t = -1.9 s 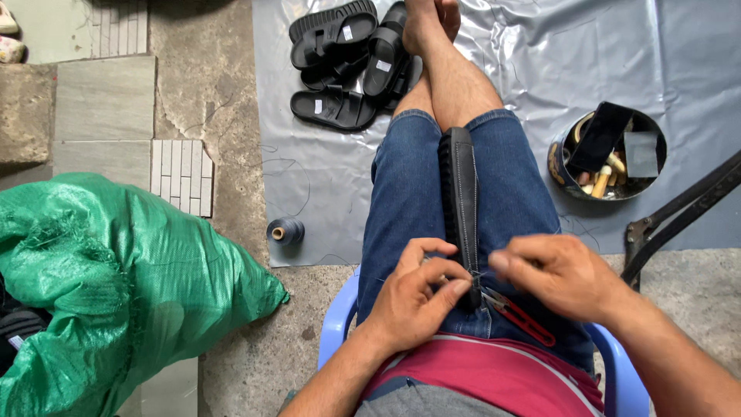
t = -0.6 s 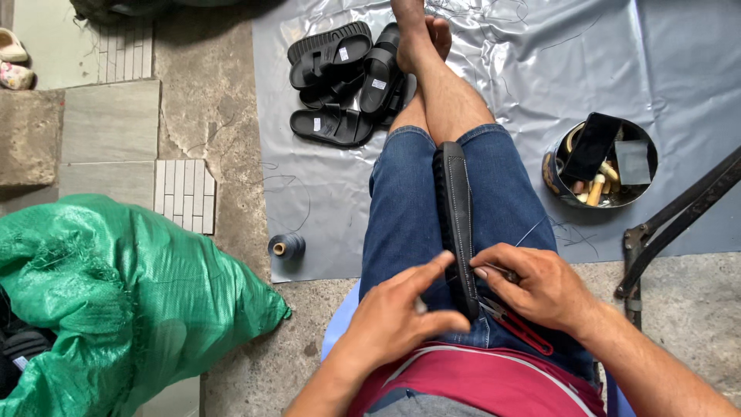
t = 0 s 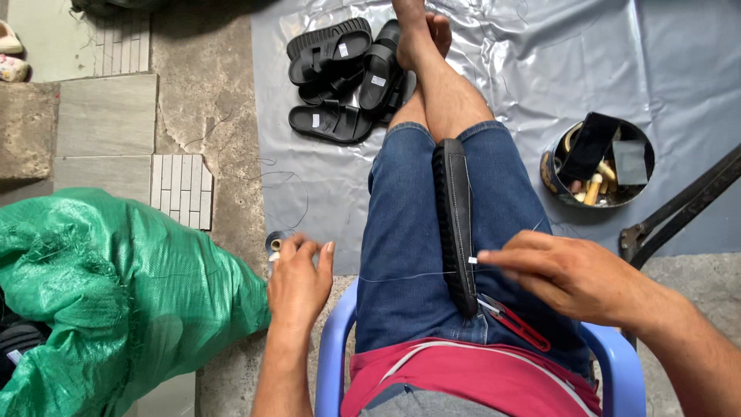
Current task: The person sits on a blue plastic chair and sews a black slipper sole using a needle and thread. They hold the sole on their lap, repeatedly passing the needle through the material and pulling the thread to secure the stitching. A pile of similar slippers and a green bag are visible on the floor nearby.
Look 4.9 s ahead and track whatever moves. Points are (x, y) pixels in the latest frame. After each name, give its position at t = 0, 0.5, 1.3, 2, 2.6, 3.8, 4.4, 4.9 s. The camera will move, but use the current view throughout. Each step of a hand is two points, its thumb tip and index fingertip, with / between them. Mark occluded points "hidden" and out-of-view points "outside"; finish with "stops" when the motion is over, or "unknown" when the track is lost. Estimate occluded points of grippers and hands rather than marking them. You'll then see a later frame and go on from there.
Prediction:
black slipper sole with white stitching: (456, 228) (453, 224) (454, 223) (459, 222) (463, 240) (460, 247) stops
wooden-handled stitching awl needle: (484, 261) (478, 262) (477, 265) (484, 266) (491, 296) (553, 310) (550, 285) (507, 296)
thin sewing thread: (411, 276) (449, 272) (535, 227) (535, 227) (542, 261) (502, 293) (489, 303) (475, 306)
left hand: (335, 247)/(331, 246) (459, 289)/(450, 228) (465, 287)/(456, 230) (477, 289)/(464, 232) (441, 341)/(447, 338) (488, 317)/(493, 309) (461, 344)/(466, 334) (429, 325)/(439, 315)
right hand: (510, 276)/(479, 258) (504, 271)/(466, 261) (496, 272)/(468, 263) (495, 273)/(479, 263) (507, 313)/(484, 294) (543, 323)/(513, 258) (549, 273)/(542, 272) (491, 301)/(485, 290)

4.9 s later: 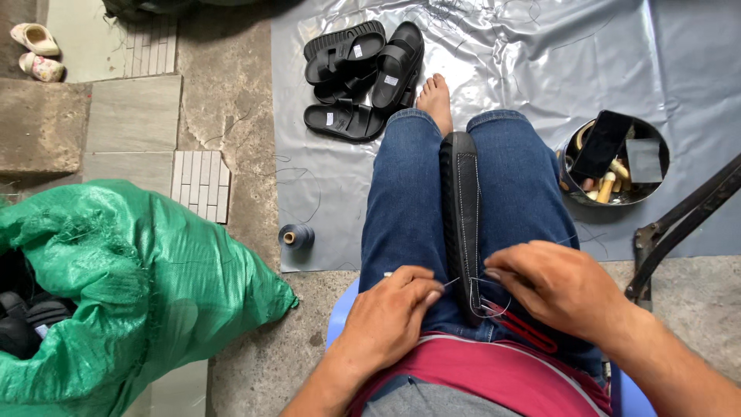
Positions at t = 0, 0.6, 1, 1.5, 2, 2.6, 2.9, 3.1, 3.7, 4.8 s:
wooden-handled stitching awl needle: (511, 276) (523, 293) (496, 259) (487, 268) (487, 272) (485, 267) (487, 269) (485, 273) (482, 272) (478, 272)
thin sewing thread: (479, 287) (544, 254) (428, 279) (374, 272) (375, 275) (373, 272) (380, 273) (377, 273) (441, 293) (454, 271)
left hand: (433, 300)/(443, 293) (456, 298)/(459, 255) (370, 258)/(389, 258) (463, 298)/(455, 233) (465, 298)/(458, 235) (474, 292)/(467, 233) (482, 291)/(473, 233) (476, 294)/(467, 235) (407, 308)/(424, 298) (444, 285)/(442, 257)
right hand: (494, 280)/(489, 270) (499, 289)/(487, 276) (518, 295)/(487, 262) (518, 282)/(479, 268) (514, 287)/(478, 268) (502, 274)/(481, 266) (494, 275)/(485, 266) (491, 280)/(483, 267) (497, 287)/(478, 269) (490, 290)/(474, 270)

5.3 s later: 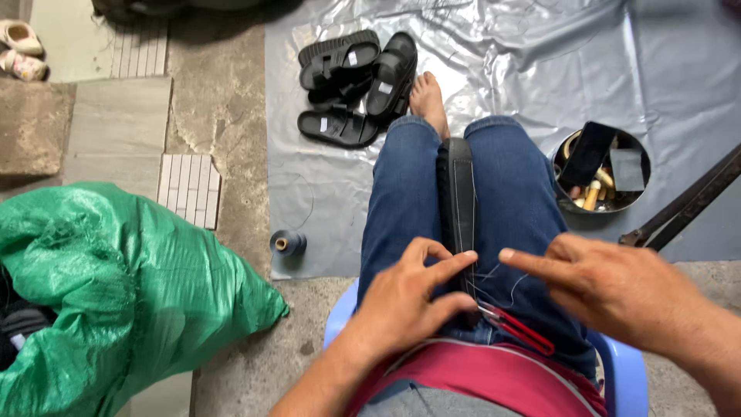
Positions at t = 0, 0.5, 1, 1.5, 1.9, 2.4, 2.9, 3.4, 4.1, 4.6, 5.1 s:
wooden-handled stitching awl needle: (527, 269) (521, 276) (498, 279) (611, 222) (501, 267) (507, 278) (480, 270) (479, 266) (478, 265) (474, 259) (483, 268)
thin sewing thread: (493, 278) (477, 283) (471, 286) (483, 290) (535, 221) (534, 225) (413, 275) (547, 215) (543, 217) (540, 216) (440, 289)
left hand: (470, 304)/(474, 255) (457, 286)/(459, 281) (462, 302)/(466, 296) (438, 300)/(449, 270) (433, 345)/(447, 355) (439, 291)/(458, 258) (364, 248)/(359, 231) (459, 292)/(451, 230) (464, 288)/(457, 232) (469, 283)/(460, 226) (411, 310)/(417, 309)
right hand: (557, 291)/(509, 254) (495, 274)/(501, 286) (479, 289)/(485, 289) (589, 230)/(583, 194) (483, 272)/(483, 264) (486, 280)/(483, 271) (508, 284)/(475, 269) (510, 278)/(471, 264) (499, 276)/(472, 262) (478, 267)/(474, 256) (498, 288)/(479, 267)

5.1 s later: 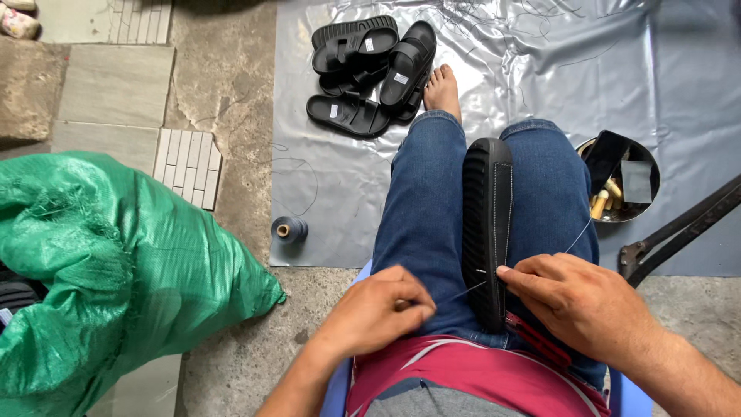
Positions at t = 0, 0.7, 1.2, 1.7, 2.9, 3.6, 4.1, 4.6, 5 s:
wooden-handled stitching awl needle: (504, 275) (498, 281) (548, 292) (520, 289) (523, 279) (502, 267) (502, 269) (499, 267) (484, 272)
thin sewing thread: (461, 293) (568, 240) (509, 274) (486, 276) (496, 274) (463, 272) (386, 262) (385, 263) (456, 270)
left hand: (430, 313)/(435, 312) (460, 286)/(503, 254) (502, 285)/(510, 277) (489, 311)/(493, 303) (473, 290)/(486, 258) (451, 274)/(453, 232) (486, 295)/(484, 231) (484, 293)/(484, 231) (476, 291)/(477, 231)
right hand: (518, 296)/(500, 273) (530, 306)/(495, 273) (546, 306)/(521, 245) (508, 301)/(515, 306) (513, 275)/(508, 266) (536, 283)/(495, 265) (531, 288)/(497, 265) (519, 276)/(495, 263) (494, 273)/(485, 266)

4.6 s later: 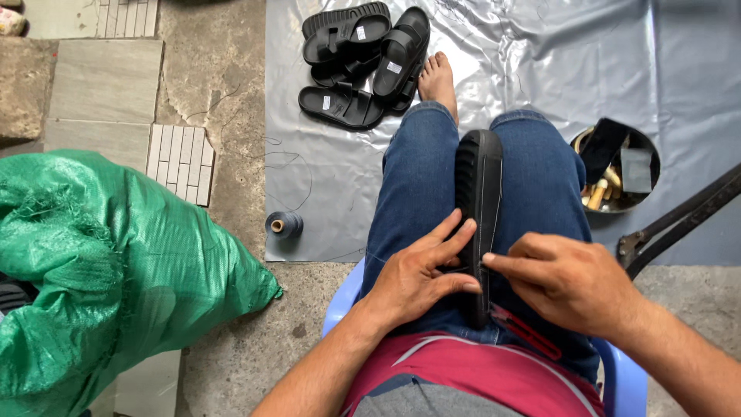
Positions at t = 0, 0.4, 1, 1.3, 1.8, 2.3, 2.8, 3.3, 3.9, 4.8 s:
black slipper sole with white stitching: (478, 225) (475, 221) (483, 200) (411, 251) (405, 244) (396, 248) (441, 229) (486, 227) (479, 230) (502, 224)
wooden-handled stitching awl needle: (491, 263) (476, 268) (522, 271) hidden hidden hidden (462, 275) hidden hidden (547, 287)
thin sewing thread: (376, 259) (449, 265) (554, 274) (554, 274) (554, 274) (554, 274) (554, 274) (454, 283) (586, 261) (519, 256)
left hand: (473, 290)/(474, 227) (466, 288)/(467, 227) (464, 256)/(470, 207) (446, 55)/(445, 48) (448, 56)/(446, 49) (443, 60)/(445, 49) (469, 130)/(473, 99) (407, 303)/(409, 303) (460, 290)/(459, 266) (508, 264)/(510, 260)
right hand: (510, 272)/(486, 260) (485, 271)/(475, 263) (643, 153)/(647, 151) (593, 151)/(625, 142) (588, 137)/(644, 130) (584, 136)/(602, 122) (514, 274)/(510, 271) (505, 297)/(494, 270) (513, 296)/(490, 266) (548, 298)/(530, 232)

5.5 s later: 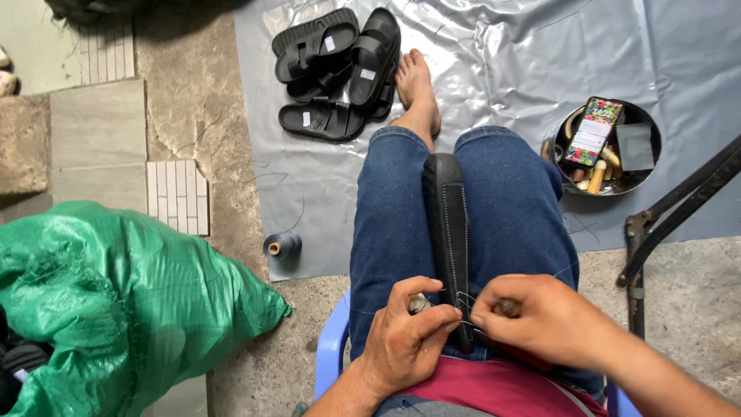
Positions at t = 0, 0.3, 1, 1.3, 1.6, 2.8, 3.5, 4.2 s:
wooden-handled stitching awl needle: (502, 307) (496, 303) (479, 291) (494, 306) (485, 307) (467, 285) (463, 284) (452, 288)
thin sewing thread: (467, 308) (521, 268) (538, 240) (553, 243) (546, 247) (351, 290) stops
left hand: (454, 323)/(455, 316) (432, 319)/(435, 298) (400, 353)/(410, 298) (437, 319)/(432, 272) (420, 311)/(433, 274) (446, 313)/(431, 247) (450, 314)/(441, 249) (442, 313)/(433, 249)
right hand: (477, 319)/(484, 325) (677, 187)/(670, 177) (473, 288)/(462, 279) (482, 297)/(470, 287) (481, 302)/(467, 291) (503, 295)/(460, 281) (486, 299)/(460, 281) (460, 294)/(455, 284)

